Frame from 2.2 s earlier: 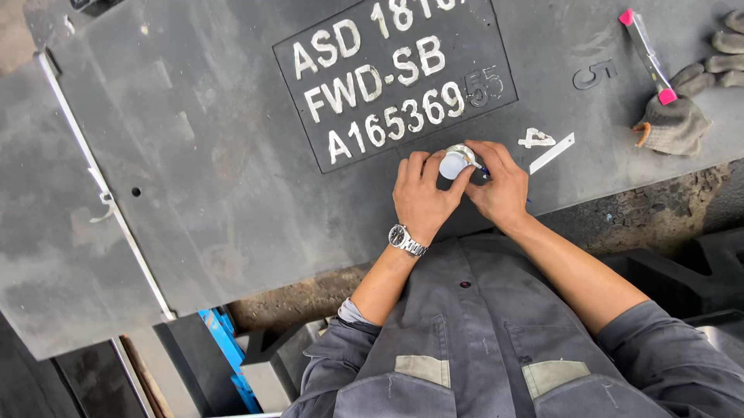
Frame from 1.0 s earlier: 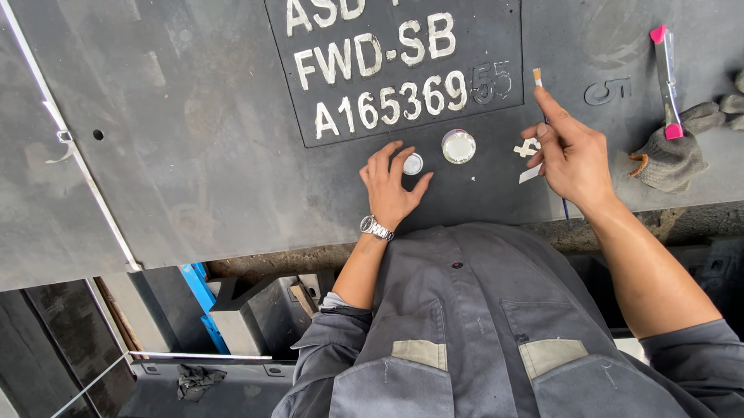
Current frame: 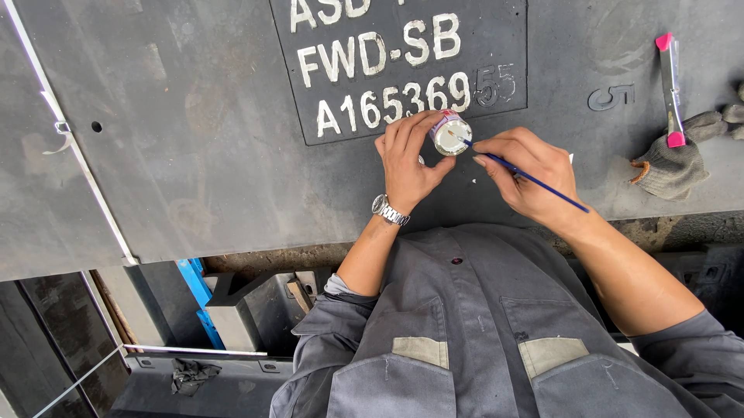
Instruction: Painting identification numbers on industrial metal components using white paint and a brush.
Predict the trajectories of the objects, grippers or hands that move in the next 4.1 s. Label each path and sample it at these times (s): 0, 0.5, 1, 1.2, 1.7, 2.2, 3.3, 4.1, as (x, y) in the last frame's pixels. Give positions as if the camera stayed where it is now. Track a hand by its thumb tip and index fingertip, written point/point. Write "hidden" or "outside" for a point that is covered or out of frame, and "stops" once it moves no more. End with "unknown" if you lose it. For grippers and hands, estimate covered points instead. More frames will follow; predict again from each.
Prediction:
thin blue paintbrush: (521, 173) (509, 174) (516, 162) (520, 155) (532, 171) (533, 174) (569, 143) (542, 196)
right hand: (476, 159)/(480, 146) (471, 154)/(470, 142) (474, 153)/(472, 143) (476, 150)/(474, 141) (482, 154)/(482, 143) (482, 150)/(482, 138) (492, 144)/(492, 136) (480, 160)/(487, 150)

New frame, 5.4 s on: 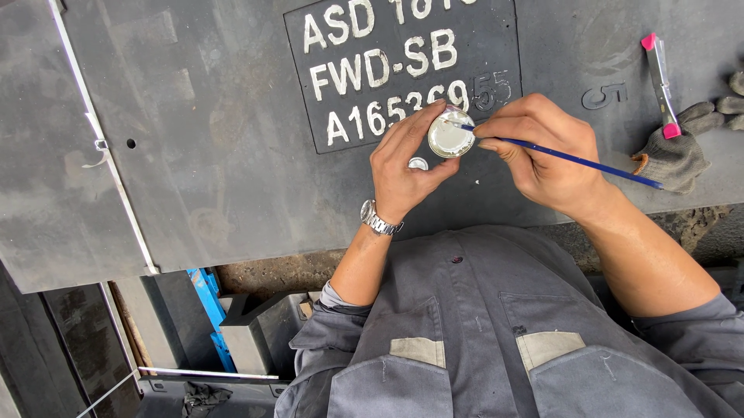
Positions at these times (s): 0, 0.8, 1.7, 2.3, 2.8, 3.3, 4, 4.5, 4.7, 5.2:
thin blue paintbrush: (557, 153) (537, 166) (539, 154) (534, 162) (531, 139) (525, 168) (526, 164) (527, 141) (533, 136) (537, 137)
right hand: (482, 140)/(484, 132) (486, 150)/(476, 138) (475, 158)/(472, 144) (480, 152)/(473, 139) (483, 147)/(476, 136) (481, 152)/(468, 136) (480, 152)/(478, 139) (483, 145)/(483, 134) (482, 146)/(484, 137) (474, 146)/(476, 134)

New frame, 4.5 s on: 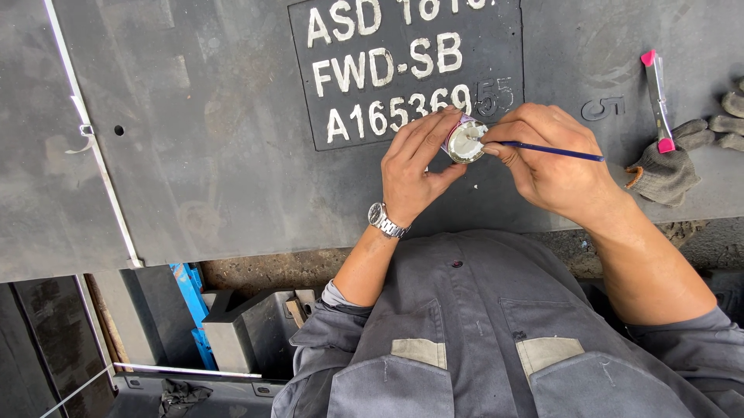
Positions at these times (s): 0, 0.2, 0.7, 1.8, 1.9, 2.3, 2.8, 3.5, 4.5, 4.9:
small can of white paint: (464, 140) (465, 141) (458, 140) (464, 110) (465, 106) (450, 114) (441, 125) (445, 127) stops
thin blue paintbrush: (535, 147) (540, 143) (545, 144) (562, 89) (557, 89) (571, 73) (570, 70) (566, 68) (574, 68) (575, 68)
left hand: (463, 164)/(458, 114) (462, 166)/(457, 116) (457, 162)/(451, 114) (472, 128)/(458, 90) (474, 122)/(458, 88) (462, 127)/(442, 96) (452, 138)/(432, 108) (456, 142)/(436, 112) stops
right hand: (490, 149)/(491, 138) (489, 151)/(492, 141) (482, 150)/(484, 138) (538, 89)/(528, 93) (542, 85)/(531, 91) (542, 70)/(539, 73) (537, 68)/(535, 72) (530, 68)/(528, 72) (545, 65)/(543, 70) (542, 67)/(540, 70)

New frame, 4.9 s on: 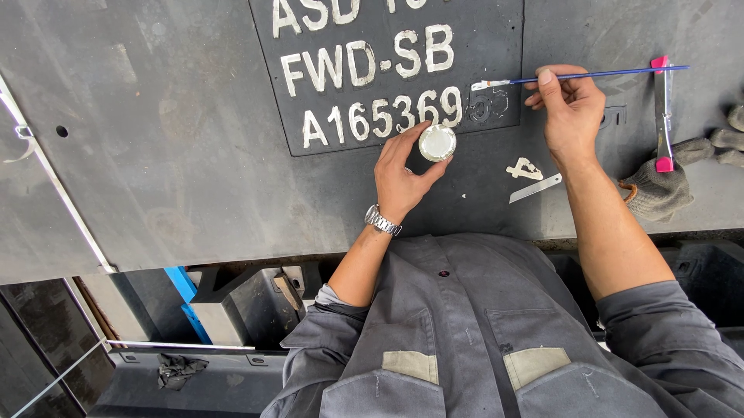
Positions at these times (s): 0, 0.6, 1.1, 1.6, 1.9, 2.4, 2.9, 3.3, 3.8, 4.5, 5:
thin blue paintbrush: (580, 75) (570, 73) (572, 75) (576, 77) (571, 72) (549, 106) (505, 147) (506, 154) (508, 154) (514, 149) (526, 140)
right hand: (544, 72)/(541, 74) (531, 75)/(533, 71) (534, 77)/(538, 73) (543, 76)/(547, 72) (536, 71)/(538, 75) (514, 99)/(517, 92) (493, 138)/(485, 126) (495, 147)/(485, 134) (497, 146)/(486, 133) (501, 137)/(491, 124) (512, 125)/(501, 115)

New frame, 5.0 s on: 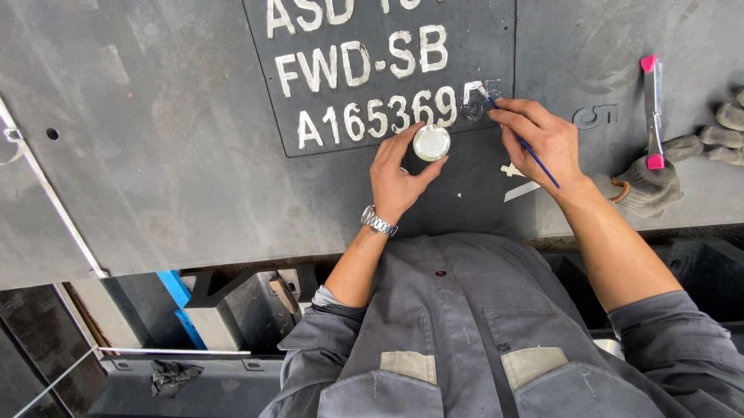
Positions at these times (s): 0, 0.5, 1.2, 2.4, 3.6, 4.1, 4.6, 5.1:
thin blue paintbrush: (520, 138) (525, 163) (497, 166) (558, 87) (561, 88) (576, 89) (507, 146) (505, 151)
right hand: (505, 123)/(495, 114) (477, 157)/(480, 148) (460, 157)/(461, 149) (523, 82)/(523, 86) (524, 84)/(525, 86) (543, 81)/(542, 85) (463, 147)/(472, 140) (457, 148)/(466, 140)

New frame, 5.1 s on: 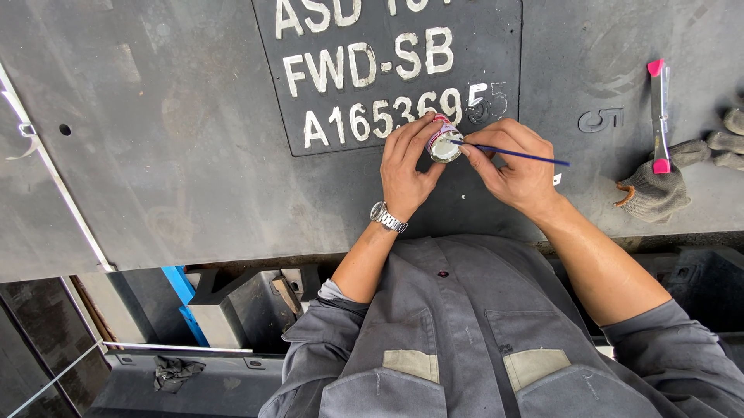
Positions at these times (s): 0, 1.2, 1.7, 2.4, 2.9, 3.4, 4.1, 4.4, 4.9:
thin blue paintbrush: (508, 152) (548, 114) (565, 121) (565, 124) (563, 121) (567, 117) (577, 110) (564, 107) (575, 110)
left hand: (442, 160)/(439, 123) (454, 150)/(437, 115) (443, 148)/(424, 116) (445, 153)/(425, 120) stops
right hand: (461, 148)/(470, 141) (519, 115)/(514, 116) (530, 117)/(530, 113) (529, 121)/(529, 116) (526, 120)/(526, 115) (533, 112)/(534, 115) (544, 105)/(545, 108) (528, 104)/(528, 106) (542, 105)/(542, 108)

